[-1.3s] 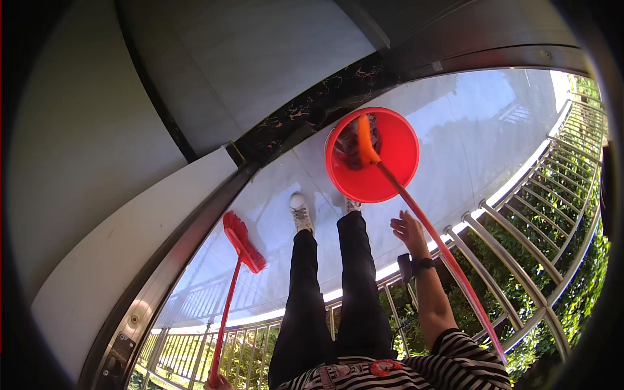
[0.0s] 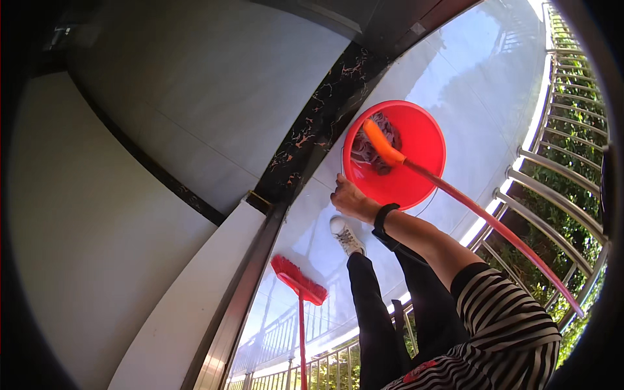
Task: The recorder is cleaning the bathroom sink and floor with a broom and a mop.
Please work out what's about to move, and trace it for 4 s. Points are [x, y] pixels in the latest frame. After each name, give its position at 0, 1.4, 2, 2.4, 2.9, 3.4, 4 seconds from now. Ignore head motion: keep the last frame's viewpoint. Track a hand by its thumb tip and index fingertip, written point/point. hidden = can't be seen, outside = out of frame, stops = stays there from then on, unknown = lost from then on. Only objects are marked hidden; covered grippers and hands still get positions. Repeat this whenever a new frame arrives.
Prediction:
red broom: [300, 291] [307, 289] [303, 290] [304, 293] [304, 310] [333, 374] hidden
red plastic bucket: [394, 156] [394, 156] [391, 153] [393, 156] [393, 154] [437, 199] [496, 216]
mop with orange head and red handle: [405, 162] [405, 162] [405, 162] [405, 162] [403, 156] [431, 189] [483, 201]
right hand: [340, 204]/[348, 200] [429, 199]/[426, 195] [420, 190]/[416, 182] [425, 210]/[424, 208] [418, 197]/[426, 191] [481, 210]/[489, 217] [532, 227]/[533, 236]

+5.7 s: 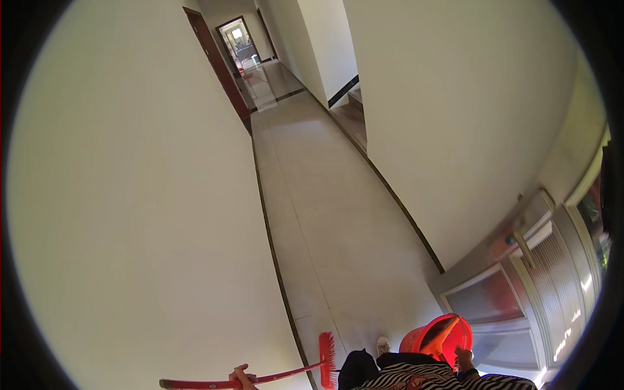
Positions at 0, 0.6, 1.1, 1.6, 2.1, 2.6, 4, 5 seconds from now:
red broom: [321, 363] [264, 233] [266, 172] [260, 143] [295, 82] [342, 40] [397, 24] [401, 23]
red plastic bucket: [437, 341] [400, 264] [368, 202] [347, 157] [351, 138] [366, 116] [396, 77] [430, 47]
mop with orange head and red handle: [440, 343] [407, 278] [379, 218] [359, 174] [358, 153] [368, 130] [398, 80] [431, 49]
left hand: [242, 372]/[250, 370] [215, 234]/[220, 235] [209, 171]/[214, 176] [214, 130]/[217, 135] [272, 73]/[273, 76] [306, 23]/[307, 27] [384, 13]/[384, 14] [393, 18]/[392, 19]
right hand: [451, 349]/[452, 356] [428, 268]/[429, 277] [394, 197]/[390, 208] [369, 151]/[366, 162] [373, 133]/[367, 141] [377, 112]/[371, 120] [407, 71]/[400, 73] [445, 39]/[439, 39]

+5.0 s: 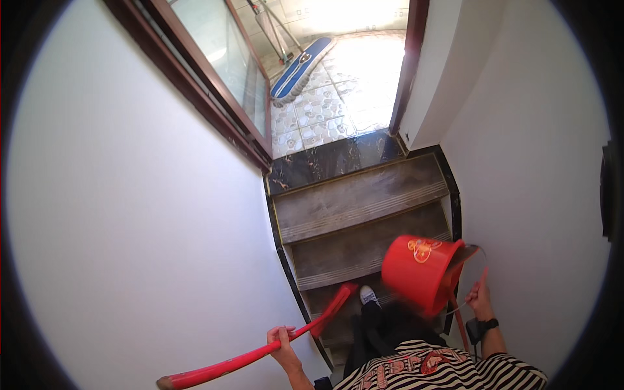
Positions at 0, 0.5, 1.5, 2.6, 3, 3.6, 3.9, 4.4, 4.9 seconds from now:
red broom: [325, 317] [306, 242] [263, 78] outside outside outside outside [393, 6] [392, 8]
red plastic bucket: [422, 273] [417, 207] [358, 144] [363, 74] [373, 76] [400, 75] [405, 85] [412, 74] [432, 67]
mop with orange head and red handle: [453, 295] [452, 227] [383, 154] [371, 89] [377, 96] [397, 97] [399, 107] [408, 91] [431, 93]
left hand: [283, 330]/[285, 330] [203, 266]/[214, 268] [159, 90]/[169, 107] outside outside outside outside outside outside
right hand: [489, 272]/[481, 287] [480, 188]/[473, 201] [405, 93]/[398, 101] [400, 45]/[390, 40] [409, 51]/[399, 46] [427, 57]/[417, 50] [428, 71]/[420, 67] [441, 61]/[435, 60] [443, 49]/[443, 60]

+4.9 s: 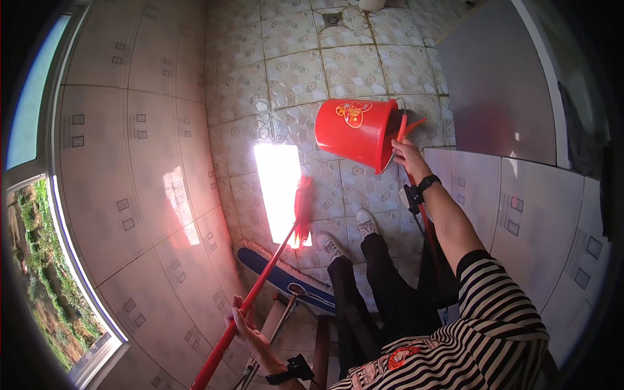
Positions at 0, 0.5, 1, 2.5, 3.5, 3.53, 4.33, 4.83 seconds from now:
red broom: [297, 221] [301, 234] [257, 195] hidden hidden hidden hidden hidden
red plastic bucket: [357, 133] [360, 108] [360, 108] [360, 108] [360, 108] [360, 108] [360, 108] hidden
mop with orange head and red handle: [405, 162] [394, 137] [394, 137] [394, 137] [394, 137] [394, 137] hidden hidden
left hand: [235, 312]/[238, 309] [239, 270]/[242, 272] [292, 198]/[286, 188] unknown
right hand: [393, 139]/[394, 138] [327, 221]/[326, 207] [228, 248]/[235, 198] unknown

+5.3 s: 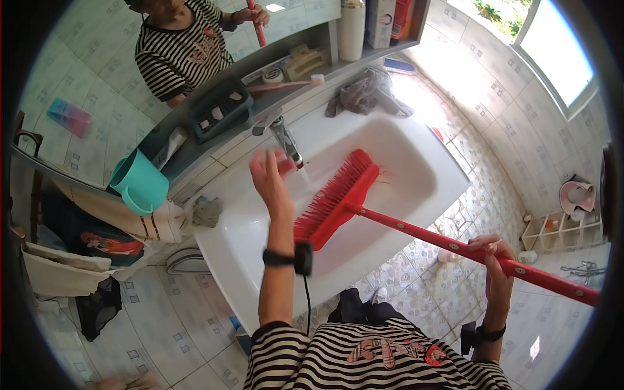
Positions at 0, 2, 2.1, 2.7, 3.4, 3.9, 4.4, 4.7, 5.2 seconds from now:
red broom: [353, 208] [317, 271] [324, 264] [318, 243] [316, 227] [323, 238] [328, 271] [314, 258] [318, 262]
left hand: [272, 154]/[269, 151] [391, 269]/[394, 278] [393, 265]/[395, 273] [391, 273]/[397, 278] [388, 266]/[392, 269] [393, 265]/[396, 270] [401, 293]/[406, 298] [393, 274]/[397, 282] [400, 280]/[404, 282]
right hand: [490, 255]/[490, 253] [509, 377]/[526, 366] [499, 386]/[512, 383] outside outside outside unknown

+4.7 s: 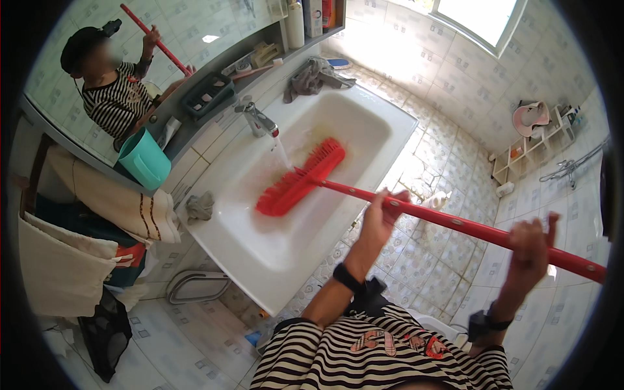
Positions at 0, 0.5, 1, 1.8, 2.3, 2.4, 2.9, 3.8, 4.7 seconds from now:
red broom: [317, 181] [321, 183] [353, 196] [324, 165] [352, 185] [329, 179] [321, 161] [334, 167] [279, 175]
left hand: [386, 191]/[393, 196] [394, 195]/[398, 197] [437, 195]/[451, 202] [379, 180]/[388, 185] [424, 180]/[436, 186] [384, 174]/[393, 178] [388, 169]/[395, 172] [399, 169]/[408, 176] [382, 179]/[390, 179]
right hand: [542, 232]/[548, 206] [546, 244]/[554, 236] unknown

